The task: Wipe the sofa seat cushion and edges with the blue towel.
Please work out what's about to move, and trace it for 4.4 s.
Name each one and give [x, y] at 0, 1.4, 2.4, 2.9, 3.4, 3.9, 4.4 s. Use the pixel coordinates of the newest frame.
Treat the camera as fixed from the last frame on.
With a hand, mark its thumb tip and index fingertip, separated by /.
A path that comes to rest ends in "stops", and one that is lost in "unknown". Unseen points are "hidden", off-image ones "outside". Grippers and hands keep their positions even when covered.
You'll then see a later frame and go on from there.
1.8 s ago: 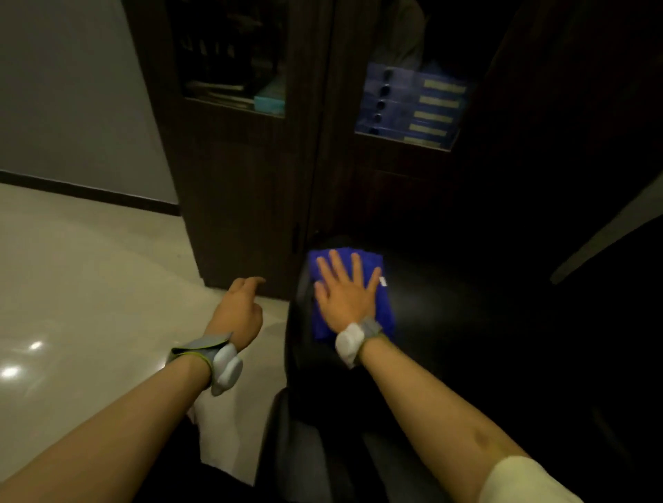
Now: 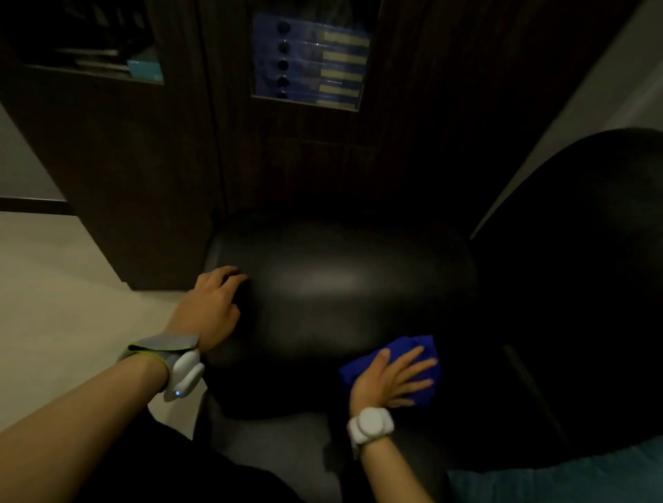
blue towel: [394, 371] [261, 254] [253, 261] [351, 285] [414, 304] [364, 309] [362, 329]
left hand: [231, 305]/[245, 272] [207, 254]/[217, 260] [154, 253]/[162, 226] [224, 250]/[224, 237] [305, 252]/[317, 235] [298, 255]/[312, 239] [278, 289]/[295, 260]
right hand: [389, 350]/[414, 343] [225, 267]/[214, 243] [214, 266]/[216, 244] [322, 293]/[314, 264] [396, 288]/[422, 275] [354, 291]/[379, 275] [351, 303]/[373, 288]

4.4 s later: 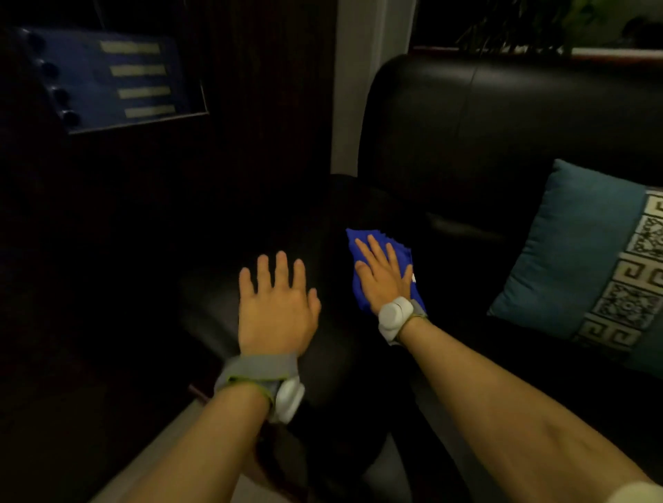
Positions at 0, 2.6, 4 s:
blue towel: [383, 272] [364, 497] outside
left hand: [312, 293]/[295, 261] [294, 495]/[343, 435] outside/[389, 465]
right hand: [359, 262]/[360, 239] outside/[309, 499] outside

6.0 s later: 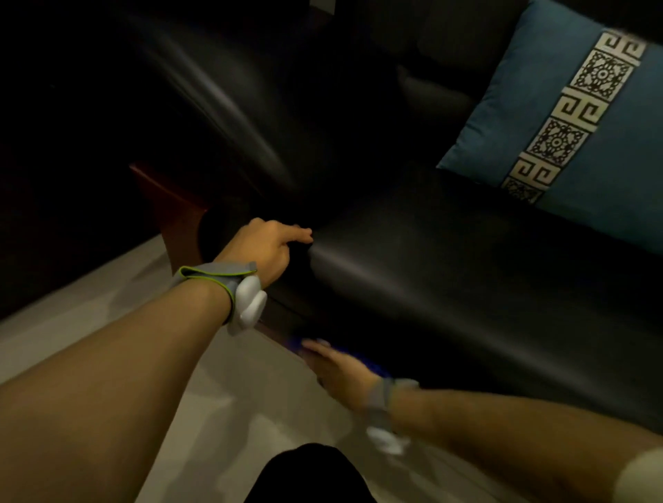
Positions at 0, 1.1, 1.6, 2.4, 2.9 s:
blue towel: [340, 356] [448, 347] [416, 343] [405, 371] hidden
left hand: [270, 245]/[312, 235] [382, 260]/[397, 241] [392, 261]/[396, 242] [390, 271]/[395, 241] [391, 272]/[395, 241]
right hand: [331, 380]/[308, 361] [425, 363]/[439, 313] [384, 360]/[389, 310] [406, 391]/[370, 361] unknown

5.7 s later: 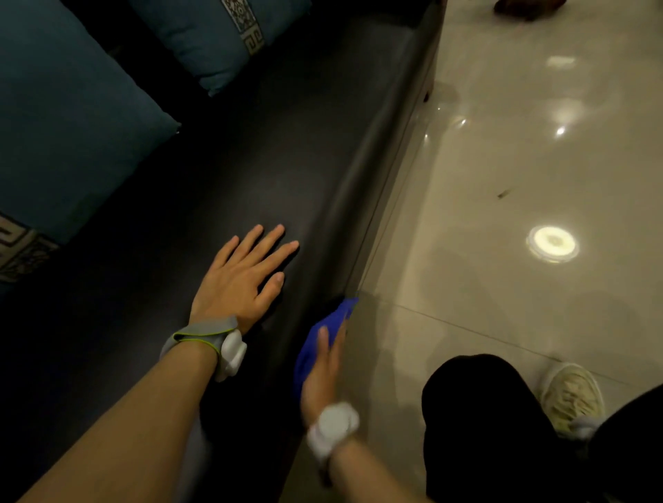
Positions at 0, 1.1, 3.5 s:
blue towel: [320, 342] [311, 302] [359, 265]
left hand: [281, 274]/[293, 242] [278, 266]/[278, 227] [322, 181]/[320, 155]
right hand: [321, 327]/[351, 309] [299, 287]/[334, 258] [355, 247]/[367, 233]

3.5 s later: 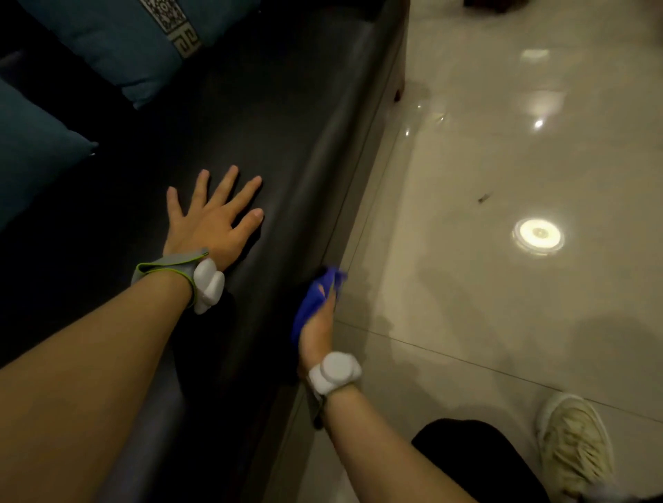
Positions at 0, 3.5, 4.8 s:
blue towel: [316, 304] [341, 230] hidden
left hand: [258, 210]/[256, 177] [308, 180]/[298, 143] [289, 176]/[281, 140]
right hand: [309, 284]/[325, 264] [331, 217]/[349, 193] unknown

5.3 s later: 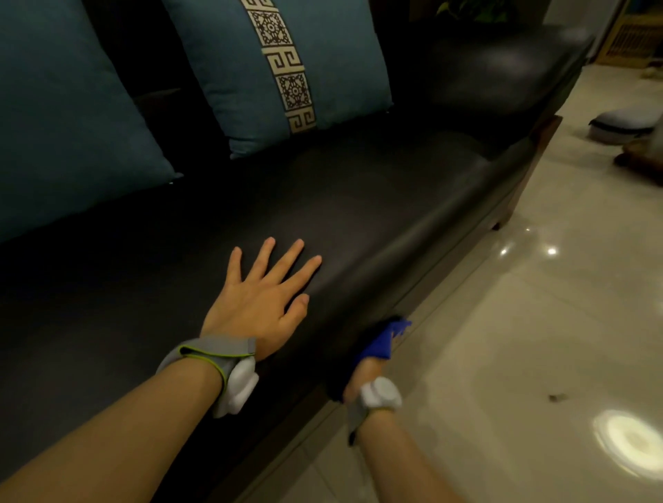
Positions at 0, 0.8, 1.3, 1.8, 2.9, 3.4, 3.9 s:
blue towel: hidden [389, 256] [388, 272] [392, 265] hidden hidden [419, 245]
left hand: [305, 292]/[318, 251] [328, 229]/[341, 219] [402, 203]/[417, 188] [410, 205]/[425, 183] stops

